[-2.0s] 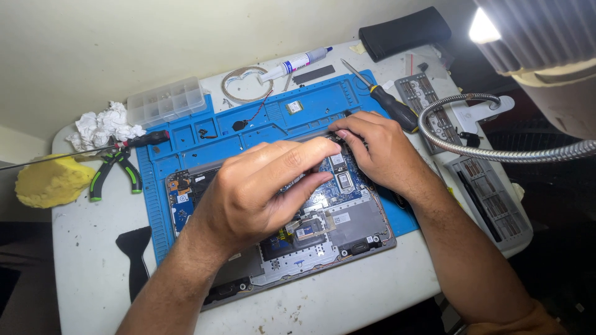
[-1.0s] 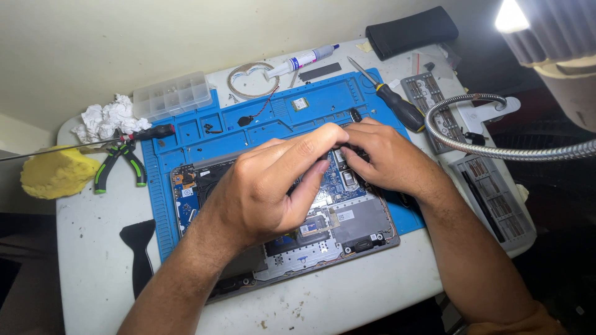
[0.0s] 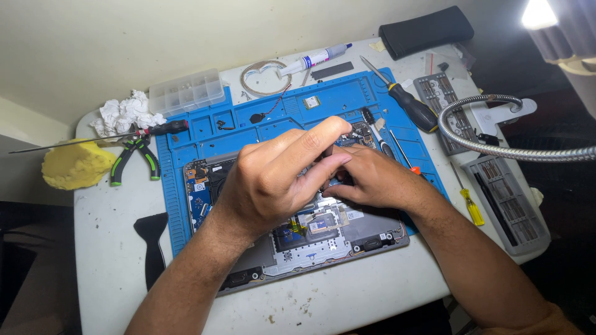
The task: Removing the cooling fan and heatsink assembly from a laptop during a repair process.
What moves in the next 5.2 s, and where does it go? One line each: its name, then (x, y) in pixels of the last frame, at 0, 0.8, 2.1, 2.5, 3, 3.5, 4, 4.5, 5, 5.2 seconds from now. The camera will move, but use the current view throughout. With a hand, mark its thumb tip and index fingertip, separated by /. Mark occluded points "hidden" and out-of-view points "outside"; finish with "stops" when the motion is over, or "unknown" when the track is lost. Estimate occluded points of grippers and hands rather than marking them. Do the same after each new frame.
black precision screwdriver with blue cap: (329, 154) (293, 142) (302, 142) (307, 156) (287, 112) (328, 132) (353, 132) (392, 126) (389, 120) (381, 123)
left hand: (341, 148)/(344, 130) (299, 113)/(285, 88) (301, 110)/(287, 83) (295, 124)/(287, 107) (256, 89)/(235, 61) (316, 121)/(312, 87) (356, 134)/(367, 107) (389, 126)/(420, 107) (382, 127)/(415, 98) (402, 126)/(400, 98)
right hand: (324, 192)/(331, 176) (327, 190)/(324, 182) (338, 167)/(333, 166) (338, 159)/(335, 157) (363, 131)/(357, 125) (361, 155)/(357, 134) (359, 159)/(357, 135) (371, 148)/(364, 144) (369, 154)/(362, 144) (365, 145)/(371, 149)

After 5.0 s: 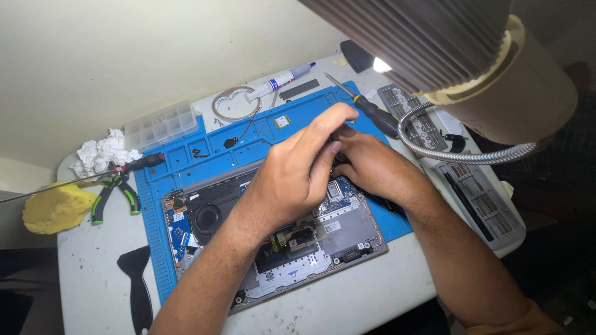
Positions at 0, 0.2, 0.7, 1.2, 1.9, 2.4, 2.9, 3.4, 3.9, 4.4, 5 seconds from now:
black precision screwdriver with blue cap: (334, 139) (327, 142) (327, 132) (315, 137) (320, 146) (324, 134) (294, 124) (260, 122) (269, 126) (266, 124) (259, 124)
left hand: (330, 145)/(353, 117) (347, 142)/(340, 118) (321, 140)/(343, 107) (339, 141)/(331, 114) (343, 147)/(337, 119) (321, 141)/(341, 113) (306, 114)/(297, 92) (240, 86)/(218, 67) (257, 93)/(238, 74) (251, 90)/(231, 72) (239, 86)/(218, 67)
right hand: (338, 166)/(331, 157) (333, 159)/(339, 162) (337, 164)/(334, 157) (336, 163)/(341, 159) (336, 175)/(337, 169) (330, 175)/(331, 172) (325, 173)/(331, 169) (330, 149)/(327, 149) (310, 160)/(315, 156) (319, 143)/(321, 141) (326, 145)/(316, 142)

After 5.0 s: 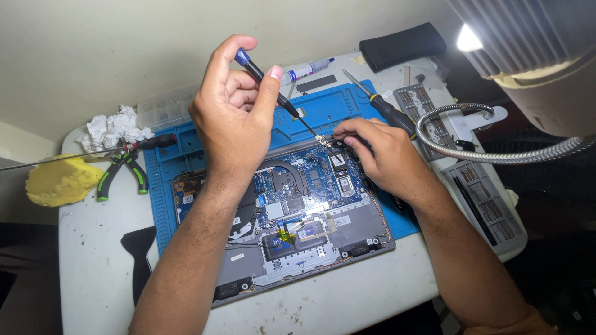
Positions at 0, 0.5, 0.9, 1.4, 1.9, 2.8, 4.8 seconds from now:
black precision screwdriver with blue cap: (291, 109) (286, 108) (273, 103) (68, 69) (7, 80) (38, 78) (74, 90)
small black card with white label: (337, 161) (335, 162) (326, 148) (313, 129) (305, 108) (305, 113) (311, 109)
left hand: (275, 69)/(257, 47) (269, 66)/(250, 44) (252, 61)/(231, 37) outside outside outside (71, 100)/(75, 93)
right hand: (347, 138)/(336, 135) (340, 175)/(340, 166) (345, 176)/(346, 179) (319, 129)/(319, 127) (319, 109)/(311, 97) (342, 117)/(331, 122) (345, 165)/(339, 154)

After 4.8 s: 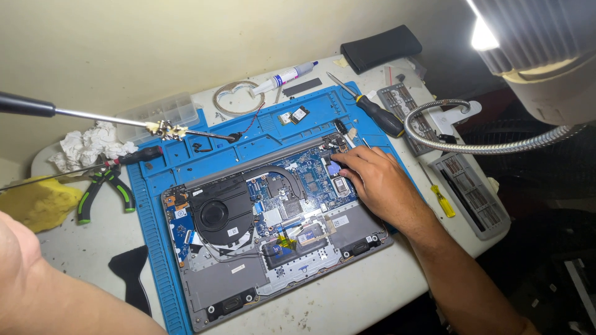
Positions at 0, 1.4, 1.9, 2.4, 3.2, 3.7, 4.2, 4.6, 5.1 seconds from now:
black precision screwdriver with blue cap: (45, 109) (116, 105) (331, 141) (345, 155) (371, 161) (379, 162) (387, 163) (383, 164) (377, 168)
left hand: (42, 121)/(46, 113) (137, 26)/outside (328, 123)/(326, 83) (339, 137)/(342, 108) (356, 160)/(392, 145) (388, 167)/(381, 142) (372, 167)/(401, 146) (370, 168)/(404, 143) (384, 170)/(401, 146)
right hand: (341, 169)/(333, 158) (338, 160)/(332, 162) (366, 167)/(358, 171) (355, 185)/(351, 184) (357, 180)/(353, 182) (368, 170)/(357, 164) (369, 191)/(368, 185) (355, 199)/(353, 194) (350, 194)/(358, 189)

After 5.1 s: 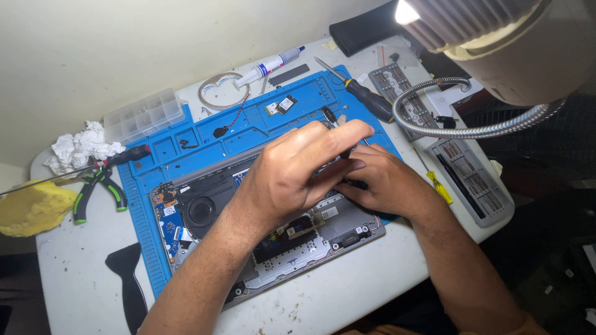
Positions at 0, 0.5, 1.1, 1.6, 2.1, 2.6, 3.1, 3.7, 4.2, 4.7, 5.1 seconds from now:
black precision screwdriver with blue cap: (343, 156) (348, 152) (344, 151) (303, 135) (306, 132) (307, 136) (250, 111) (236, 111) (234, 112) stops
left hand: (350, 159)/(366, 132) (335, 159)/(370, 131) (347, 151)/(365, 128) (299, 104)/(278, 72) (302, 107)/(283, 70) (301, 107)/(283, 71) (231, 74)/(197, 30) (217, 70)/(179, 26) (213, 72)/(175, 28) (214, 72)/(175, 28) (215, 71)/(164, 31)
right hand: (334, 183)/(342, 178) (336, 182)/(335, 181) (341, 186)/(344, 184) (342, 172)/(342, 178) (341, 165)/(340, 163) (341, 164)/(339, 160) (319, 198)/(316, 145) (328, 188)/(314, 155) (328, 192)/(322, 162) (327, 180)/(315, 156) (330, 174)/(315, 156)

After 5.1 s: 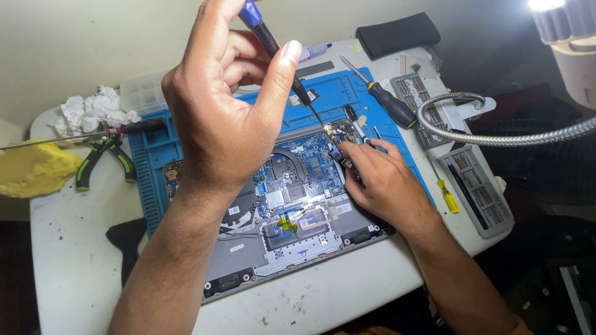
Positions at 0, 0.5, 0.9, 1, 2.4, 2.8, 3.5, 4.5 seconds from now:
black precision screwdriver with blue cap: (297, 87) (291, 84) (287, 79) (282, 76) (181, 60) (126, 34) (96, 43) (56, 29)
small silver SSD module with purple thermal pad: (342, 158) (349, 150) (354, 142) (357, 138) (359, 141) (327, 129) (315, 92) (303, 98)
left hand: (291, 42)/outside (283, 38)/(252, 2) (277, 33)/(243, 5) (267, 26)/(233, 17) (95, 10)/(117, 11) outside outside outside
right hand: (351, 170)/(340, 149) (354, 161)/(362, 136) (363, 149)/(384, 130) (370, 145)/(390, 129) (366, 150)/(384, 151) (336, 137)/(338, 127) (332, 83)/(326, 74) (305, 120)/(306, 111)

